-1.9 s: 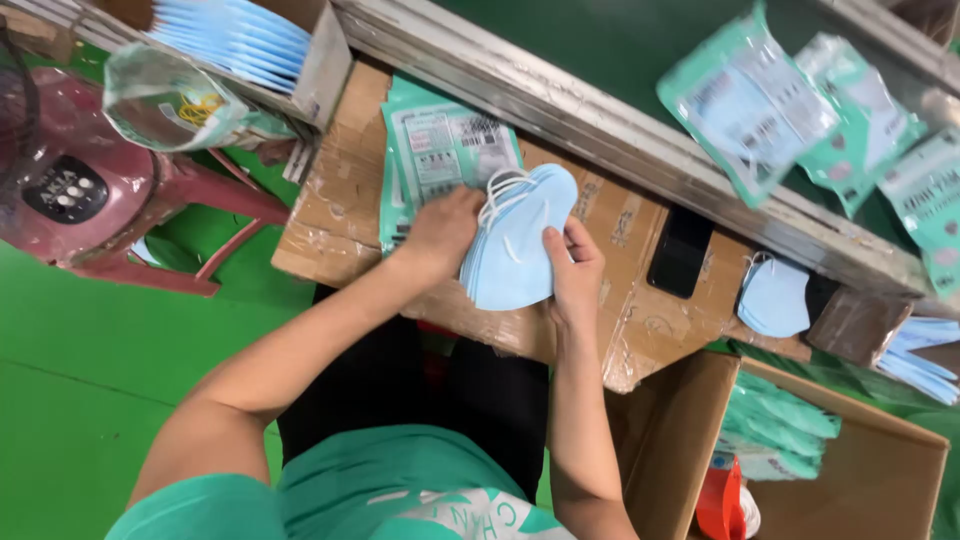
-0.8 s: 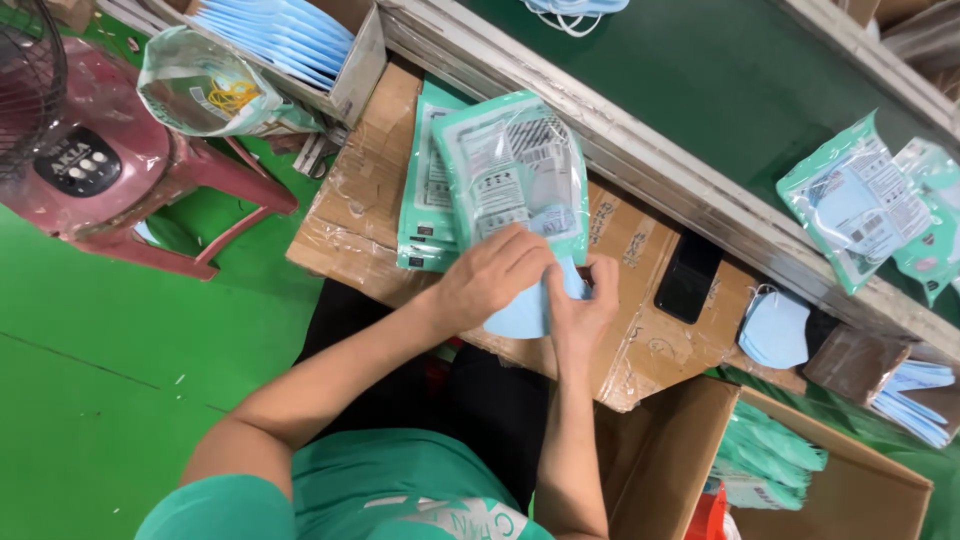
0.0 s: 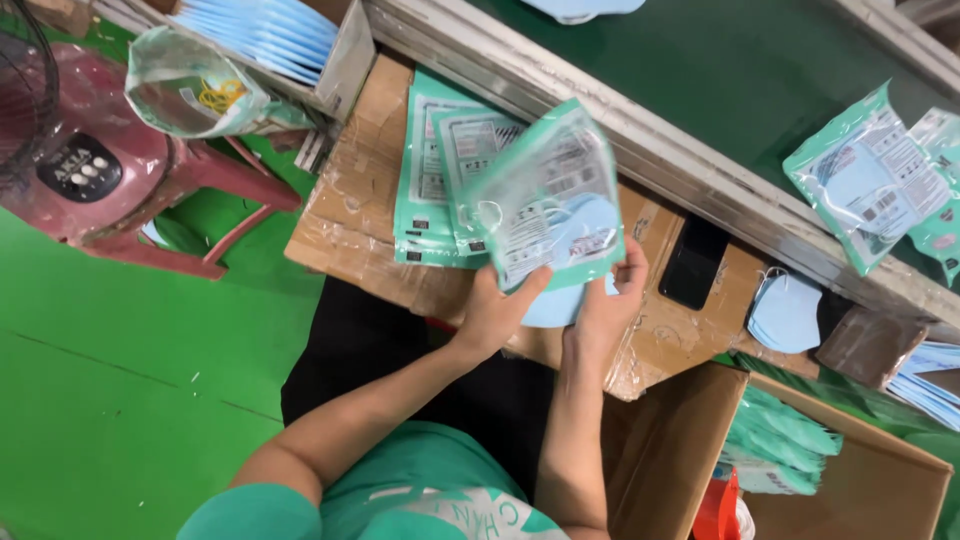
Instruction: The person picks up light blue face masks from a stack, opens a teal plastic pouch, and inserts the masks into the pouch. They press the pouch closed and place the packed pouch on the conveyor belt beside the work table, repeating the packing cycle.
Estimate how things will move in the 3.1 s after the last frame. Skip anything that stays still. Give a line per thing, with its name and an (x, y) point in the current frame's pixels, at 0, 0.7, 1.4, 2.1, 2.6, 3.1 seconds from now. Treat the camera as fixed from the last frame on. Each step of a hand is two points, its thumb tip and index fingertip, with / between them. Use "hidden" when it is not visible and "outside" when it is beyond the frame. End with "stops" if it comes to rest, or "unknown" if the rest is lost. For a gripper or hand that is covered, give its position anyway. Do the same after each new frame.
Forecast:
teal plastic pouch: (547, 202) (567, 268) (541, 347) (515, 328) (525, 307) (834, 126)
left hand: (545, 274)/(545, 255) (574, 352)/(586, 333) (505, 299)/(508, 288) (485, 300)/(488, 294) (500, 290)/(501, 247) (429, 215)/(402, 162)
right hand: (592, 255)/(619, 238) (598, 308)/(616, 293) (627, 327)/(629, 325) (566, 328)/(566, 322) (595, 312)/(612, 305) (602, 216)/(622, 184)

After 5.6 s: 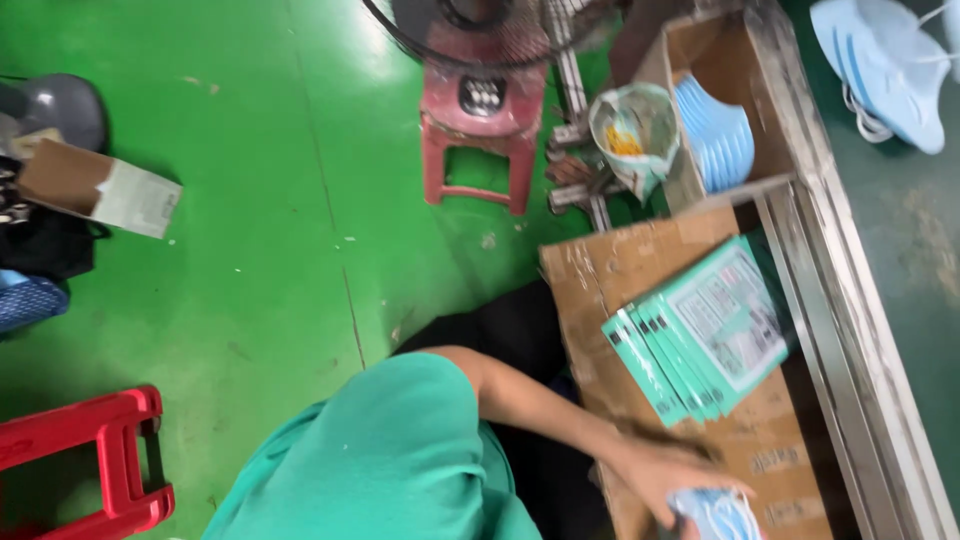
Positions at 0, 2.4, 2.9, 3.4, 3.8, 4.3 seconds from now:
stack of light blue face masks: (717, 515) (741, 450) (800, 468) hidden hidden hidden
teal plastic pouch: (727, 318) (795, 383) (813, 457) (745, 528) (647, 494) (638, 464)
left hand: (674, 526)/(753, 487) (714, 436)/(729, 399) outside/(710, 534) (745, 508)/(758, 490) (732, 463)/(744, 461) (642, 426)/(655, 425)

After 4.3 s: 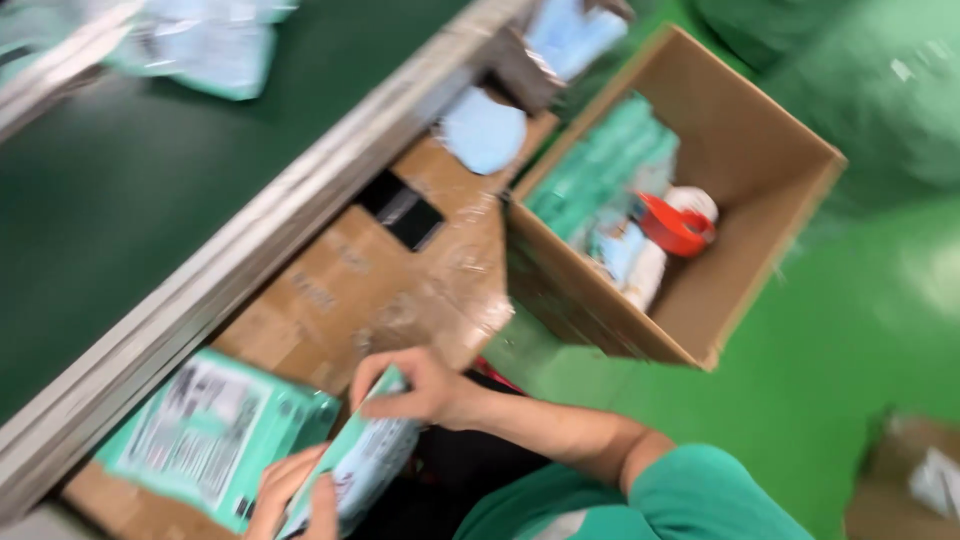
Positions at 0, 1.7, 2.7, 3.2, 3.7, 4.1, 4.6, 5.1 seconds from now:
teal plastic pouch: (360, 465) outside (288, 114) stops
stack of light blue face masks: hidden hidden hidden hidden hidden hidden outside (262, 446)
teal plastic pouch: (202, 428) (202, 428) (134, 482) (111, 498) outside stops
pile of empty teal pouches: (218, 438) (218, 438) (151, 497) (120, 512) outside stops
left hand: (326, 469)/(318, 459) outside (157, 511)/(102, 522) (171, 512)/(109, 530) (136, 532)/outside outside (141, 332)/(110, 296) (380, 400)/(261, 372)
right hand: (367, 403)/(366, 396) (353, 462)/(323, 427) (211, 433)/(185, 377) (222, 443)/(198, 378) (262, 380)/(245, 355) (288, 353)/(264, 345) (324, 319)/(310, 254) (379, 366)/(349, 306)

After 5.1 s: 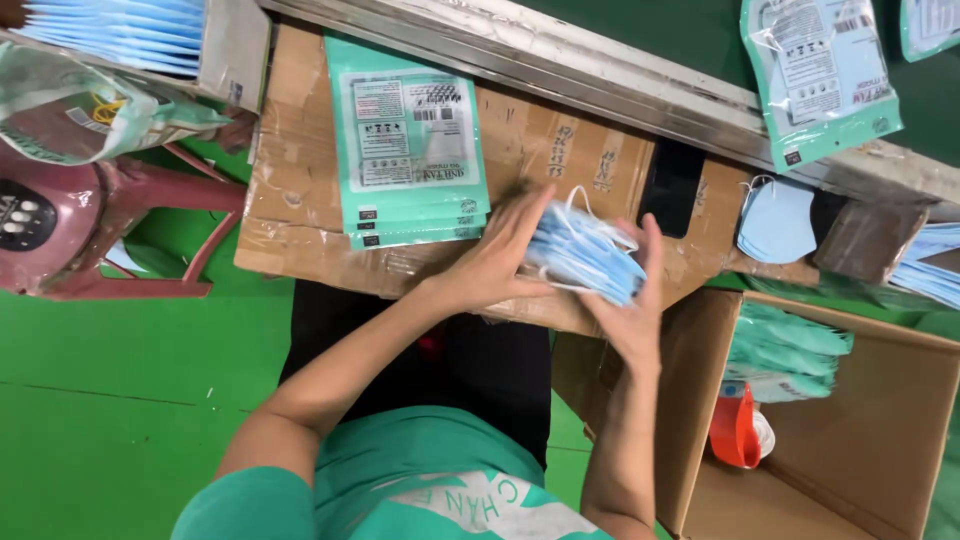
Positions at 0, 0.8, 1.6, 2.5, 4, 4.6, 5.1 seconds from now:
stack of light blue face masks: (585, 252) (587, 257) (482, 226) (483, 243) hidden hidden hidden
teal plastic pouch: (408, 135) (408, 135) (391, 132) (480, 127) (530, 270) (521, 297) (485, 312)
left hand: (561, 299)/(552, 186) (562, 272)/(563, 207) (418, 200)/(425, 186) (457, 224)/(428, 192) (497, 276)/(495, 261) (489, 273)/(490, 266) (492, 305)/(490, 296)
right hand: (585, 280)/(636, 227) (588, 280)/(622, 240) (533, 224)/(540, 200) (526, 224)/(532, 216) (591, 260)/(621, 237) (567, 271)/(568, 272) (519, 305)/(524, 295)

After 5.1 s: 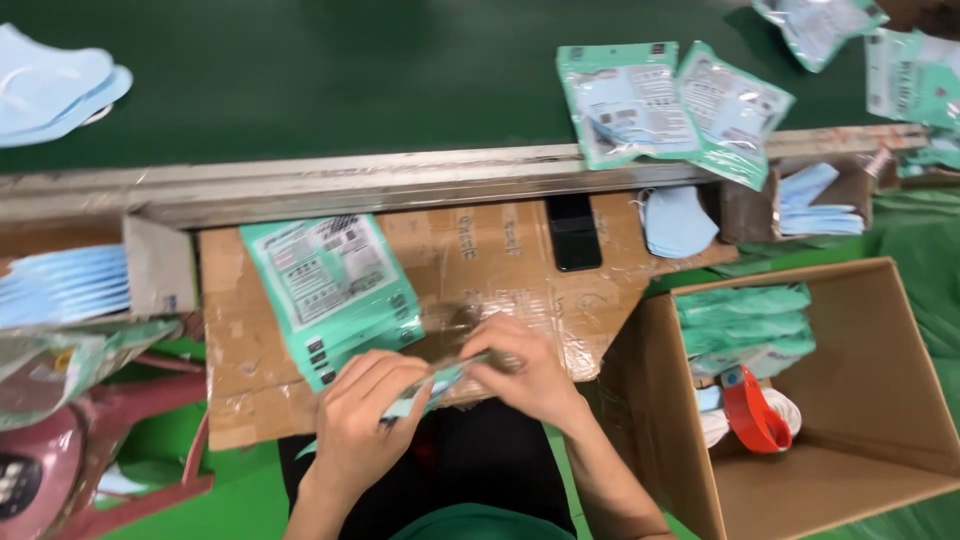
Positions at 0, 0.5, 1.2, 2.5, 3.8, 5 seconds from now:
teal plastic pouch: (730, 112) (730, 112) (730, 112) (729, 120) (678, 121) hidden
teal plastic pouch: (427, 390) (452, 400) (367, 367) (535, 104) stops
stack of light blue face masks: (57, 87) (57, 87) (57, 87) (57, 87) hidden (197, 96)
teal plastic pouch: (330, 282) (330, 282) (330, 282) (330, 282) (319, 277) (292, 284)
pile of empty teal pouches: (333, 297) (333, 297) (333, 297) (333, 297) (329, 292) (302, 289)
left hand: (430, 382)/(423, 375) (436, 380)/(428, 374) (267, 346)/(275, 354) (433, 368)/(435, 342) (297, 308)/(258, 282) (273, 133)/(167, 40)
right hand: (464, 371)/(465, 360) (470, 376)/(474, 363) (501, 349)/(496, 312) (681, 166)/(717, 147) (386, 295)/(397, 250) (444, 267)/(430, 249)

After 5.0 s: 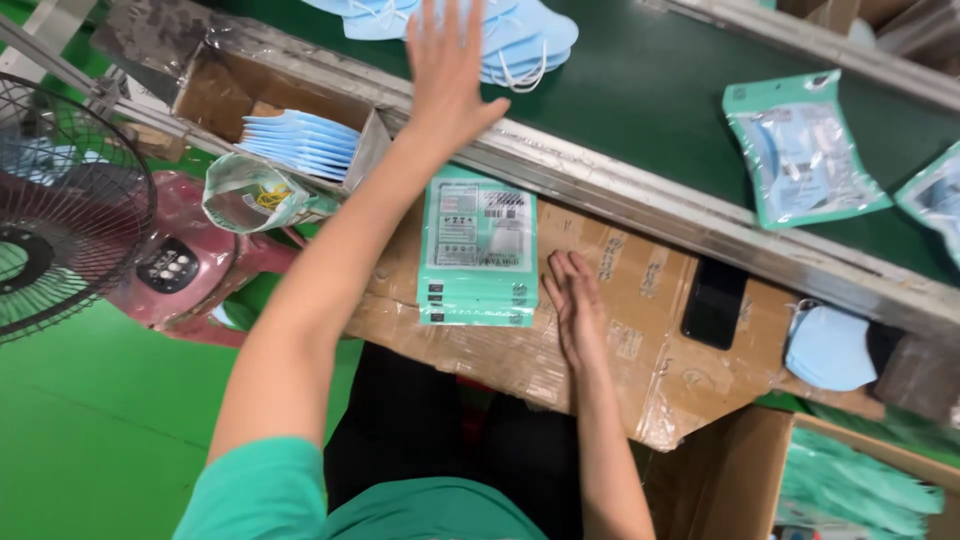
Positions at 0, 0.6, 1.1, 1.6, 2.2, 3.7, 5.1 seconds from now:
stack of light blue face masks: (502, 37) (620, 273) (625, 313) (617, 338) (659, 319) (526, 281) (587, 343)
teal plastic pouch: (480, 233) (480, 233) (480, 233) (480, 233) (469, 218) (499, 211) (588, 350)
left hand: (501, 94)/outside (624, 297)/(648, 289) (594, 360)/(601, 268) (598, 367)/(593, 278) (501, 288)/(508, 272) (509, 286)/(508, 266) (534, 327)/(539, 309)
right hand: (578, 272)/(569, 251) (648, 304)/(698, 264) (603, 354)/(676, 294) (594, 358)/(673, 306) (685, 328)/(682, 309) (555, 322)/(553, 297) (654, 345)/(666, 328)

